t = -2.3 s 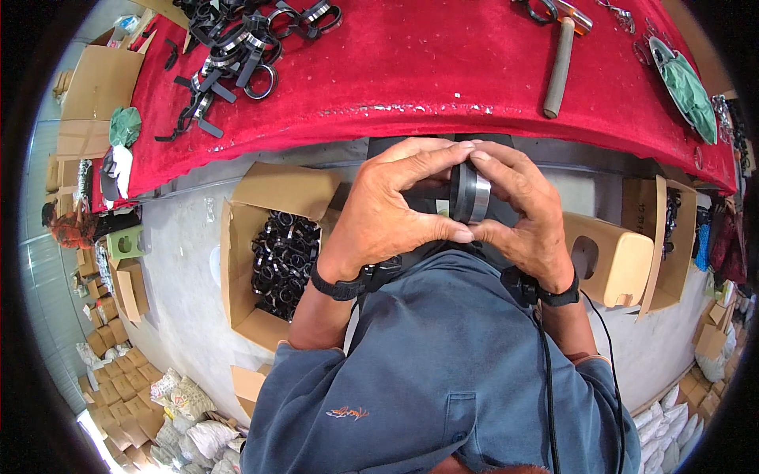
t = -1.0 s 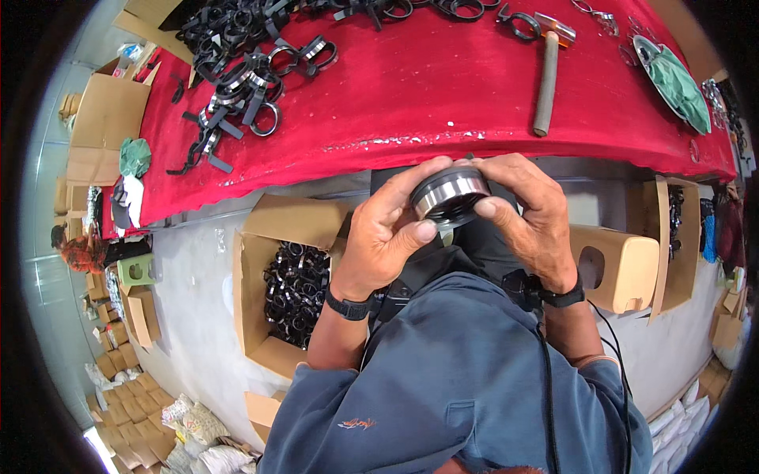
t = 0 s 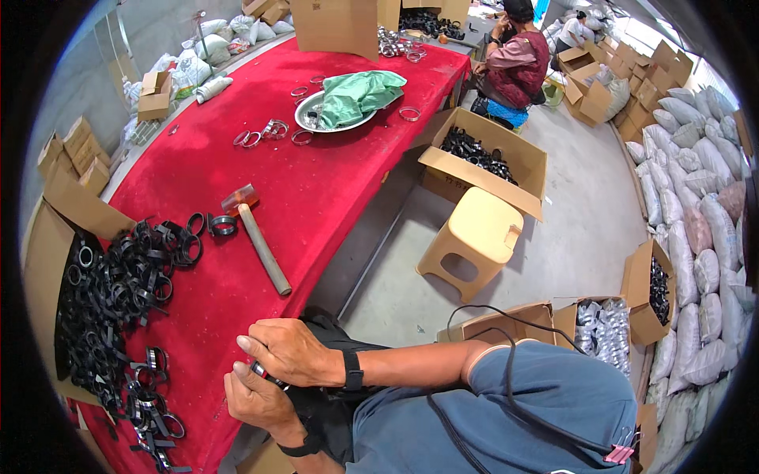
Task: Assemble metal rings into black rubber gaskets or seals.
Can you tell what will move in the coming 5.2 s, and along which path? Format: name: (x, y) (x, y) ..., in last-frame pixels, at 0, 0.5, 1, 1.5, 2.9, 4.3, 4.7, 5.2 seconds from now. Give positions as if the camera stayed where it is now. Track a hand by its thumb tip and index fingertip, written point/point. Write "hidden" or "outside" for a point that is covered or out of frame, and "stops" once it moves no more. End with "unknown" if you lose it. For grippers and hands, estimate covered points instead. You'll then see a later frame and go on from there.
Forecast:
black rubber gasket with tab: (266, 376) (268, 388) (238, 382) (200, 433) (232, 405) (169, 400) stops
shiny metal ring: (262, 372) (264, 385) (240, 379) (196, 432) (230, 407) (166, 401) stops
shiny metal ring: (302, 137) (302, 137) (302, 137) (302, 137) (302, 137) (302, 137) (302, 137) (305, 166)
left hand: (234, 362)/(250, 375) (241, 370)/(248, 376) (218, 429)/(221, 411) (193, 462)/(194, 441) (256, 413)/(241, 414) (176, 399)/(186, 397) (189, 330)/(185, 329) (205, 258)/(198, 257)
right hand: (243, 337)/(266, 345) (240, 352)/(256, 356) (207, 338)/(223, 364) (177, 391)/(193, 429) (203, 367)/(229, 389) (274, 253)/(273, 272) (306, 152)/(305, 141) (309, 169)/(308, 165)

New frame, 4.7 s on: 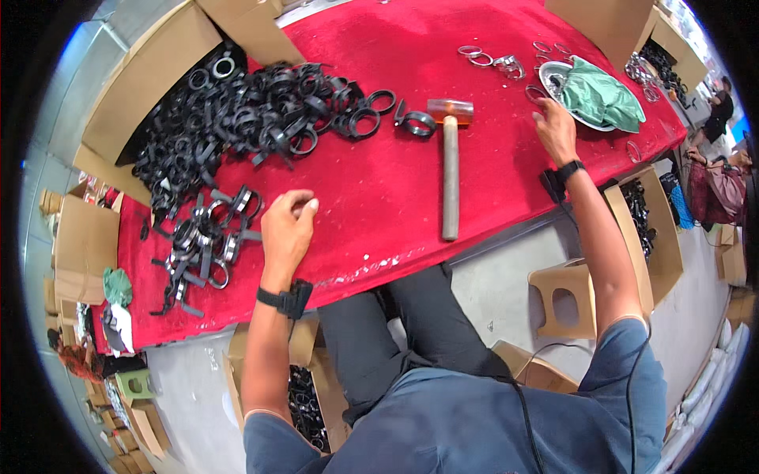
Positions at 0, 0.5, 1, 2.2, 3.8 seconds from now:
black rubber gasket with tab: (363, 123) (365, 122) (346, 206) (291, 335) (317, 335)
shiny metal ring: (536, 95) (526, 124) (513, 164) (348, 335) (312, 348)
left hand: (311, 200)/(306, 195) (371, 138)/(363, 132) (345, 226)/(340, 217) (282, 358)/(285, 286) (330, 355)/(309, 298)
right hand: (535, 113)/(539, 101) (528, 130)/(529, 125) (515, 173)/(512, 143) (391, 314)/(349, 264) (343, 354)/(320, 313)

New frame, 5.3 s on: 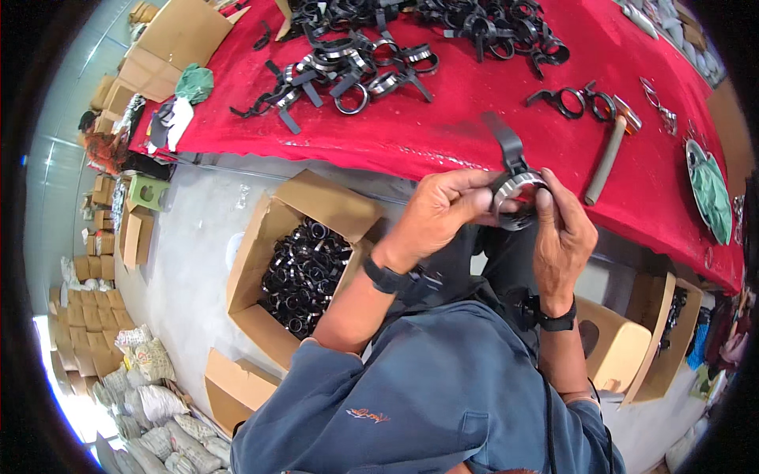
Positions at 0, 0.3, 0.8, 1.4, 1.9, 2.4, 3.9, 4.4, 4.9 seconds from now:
black rubber gasket with tab: (518, 197) (508, 196) (516, 210) (530, 208) (486, 122) (456, 84) (447, 90) stops
shiny metal ring: (521, 196) (509, 192) (516, 208) (530, 207) (485, 123) (455, 83) (447, 89) stops
black rubber gasket with tab: (569, 102) (569, 102) (569, 102) (569, 102) (569, 102) (569, 102) (538, 139) (514, 175) (480, 196)
shiny metal ring: hidden hidden hidden hidden hidden hidden (644, 155) (612, 188) (561, 230)
left hand: (488, 200)/(505, 177) (478, 157)/(486, 177) (496, 174)/(488, 191) (516, 171)/(503, 192) (484, 107)/(476, 102) (476, 86)/(469, 67) (538, 136)/(532, 119) (494, 162)/(506, 137) (458, 206)/(470, 145)
right hand: (540, 194)/(539, 171) (531, 192)/(535, 176) (549, 169)/(535, 196) (574, 171)/(545, 196) (601, 169)/(575, 174) (671, 148)/(676, 147) (648, 168)/(647, 141) (654, 210)/(623, 149) (603, 252)/(592, 205)

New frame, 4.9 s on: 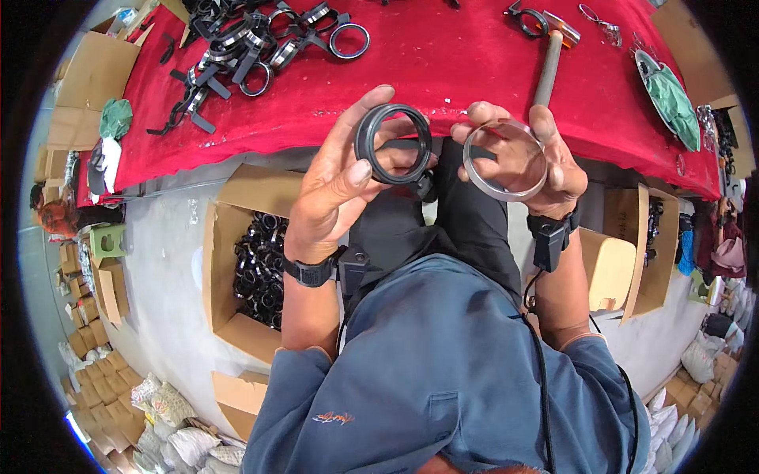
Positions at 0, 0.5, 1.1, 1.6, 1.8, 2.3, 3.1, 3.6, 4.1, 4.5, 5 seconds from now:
black rubber gasket with tab: (394, 143) (414, 142) (438, 160) (442, 165) (443, 168) (443, 173) (449, 169) (468, 184) (436, 163) (447, 143) hidden
shiny metal ring: (505, 160) (505, 147) (486, 161) (472, 165) (465, 167) (462, 170) (463, 168) (468, 179) (436, 152) hidden hidden
left hand: (366, 162)/(377, 90) (408, 173)/(398, 90) (447, 217)/(426, 108) (440, 216)/(427, 118) (436, 213)/(435, 127) (428, 209)/(434, 131) (429, 208)/(449, 126) (440, 226)/(450, 146) (423, 152)/(400, 159) (425, 138)/(411, 152) (438, 122)/(428, 141)
right hand: (563, 176)/(537, 123) (540, 185)/(503, 90) (502, 204)/(490, 109) (474, 212)/(477, 121) (460, 214)/(466, 128) (455, 215)/(462, 130) (457, 206)/(466, 124) (492, 172)/(476, 139) (471, 151)/(459, 139) (461, 96)/(457, 131) (460, 92)/(473, 83)

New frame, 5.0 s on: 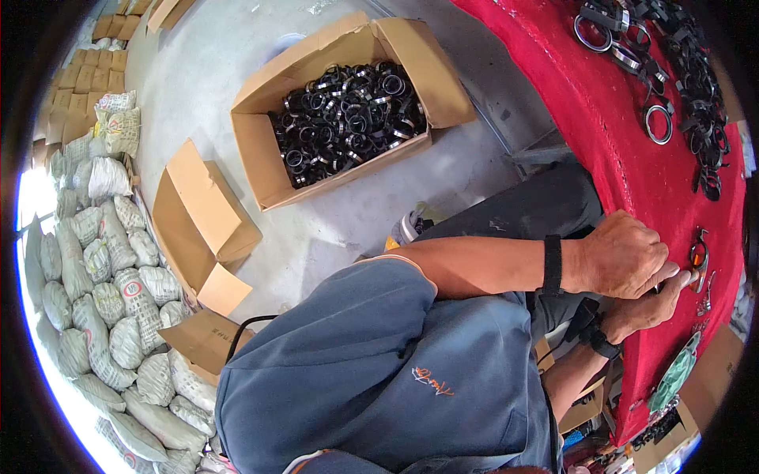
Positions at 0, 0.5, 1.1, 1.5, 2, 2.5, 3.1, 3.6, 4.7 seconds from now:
black rubber gasket with tab: hidden hidden (643, 269) (640, 266) (635, 261) (607, 274) (614, 263) (642, 24) hidden
shiny metal ring: hidden hidden (647, 271) (640, 263) (635, 260) (608, 278) (617, 266) (644, 23) hidden
left hand: (663, 274)/(643, 266) (664, 265)/(649, 249) (630, 288)/(643, 264) (622, 261)/(623, 248) (634, 253)/(621, 254) (599, 288)/(606, 268) (608, 269)/(614, 253) (647, 56)/(642, 40) (716, 103)/(714, 81)
right hand: (671, 265)/(675, 265) (674, 254)/(666, 253) (681, 252)/(659, 264) (675, 277)/(652, 262) (656, 258)/(634, 256) (639, 251)/(620, 264) (648, 247)/(626, 256) (643, 304)/(628, 297) (705, 293)/(708, 296)

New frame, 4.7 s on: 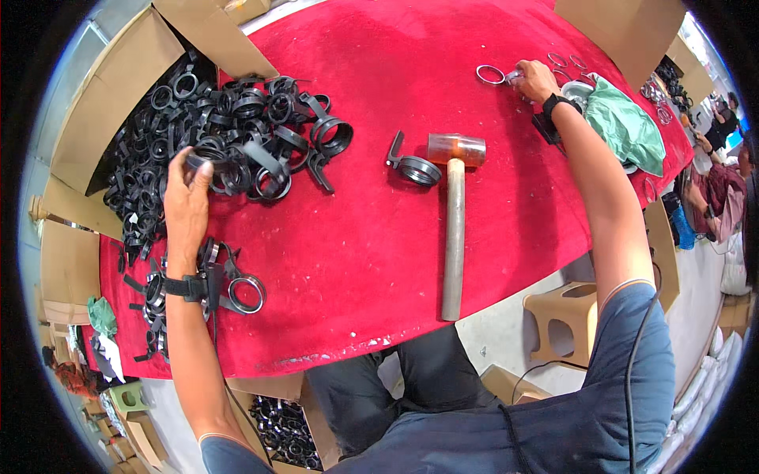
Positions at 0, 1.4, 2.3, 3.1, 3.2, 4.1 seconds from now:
black rubber gasket with tab: (208, 164) (258, 275) (300, 454) outside outside (320, 445)
shiny metal ring: (515, 77) (481, 228) (386, 422) (372, 418) (370, 407) (384, 432)
left hand: (206, 165)/(193, 149) (215, 286)/(238, 238) outside/(273, 404) outside/(336, 439) outside/(334, 437) (339, 473)/(302, 410)
right hand: (512, 75)/(517, 66) (544, 242)/(478, 165) (444, 452)/(352, 368) (403, 426)/(360, 380) (394, 410)/(359, 371) (403, 468)/(370, 382)

